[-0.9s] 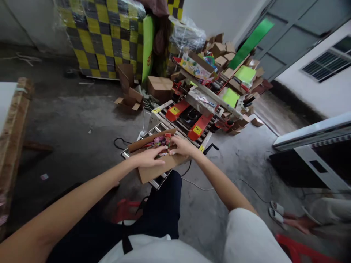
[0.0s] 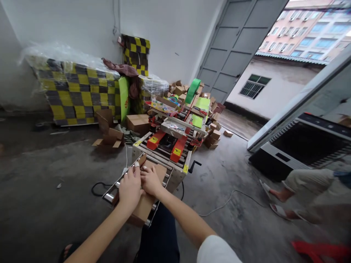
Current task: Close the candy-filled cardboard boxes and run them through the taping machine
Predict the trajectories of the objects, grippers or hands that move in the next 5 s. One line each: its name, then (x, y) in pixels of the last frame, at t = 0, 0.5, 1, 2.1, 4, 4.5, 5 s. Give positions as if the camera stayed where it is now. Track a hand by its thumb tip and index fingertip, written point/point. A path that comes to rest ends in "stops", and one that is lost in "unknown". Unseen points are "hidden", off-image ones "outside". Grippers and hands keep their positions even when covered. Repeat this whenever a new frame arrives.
candy-filled cardboard box: (140, 191) (146, 190) (149, 185) hidden hidden hidden hidden
candy-filled cardboard box: hidden hidden hidden hidden (155, 183) (146, 182) (140, 177)
left hand: (139, 188)/(135, 165) (144, 184)/(145, 181) (146, 176)/(148, 168) unknown
right hand: (140, 182)/(135, 181) (154, 176)/(160, 168) (153, 174)/(160, 164) unknown

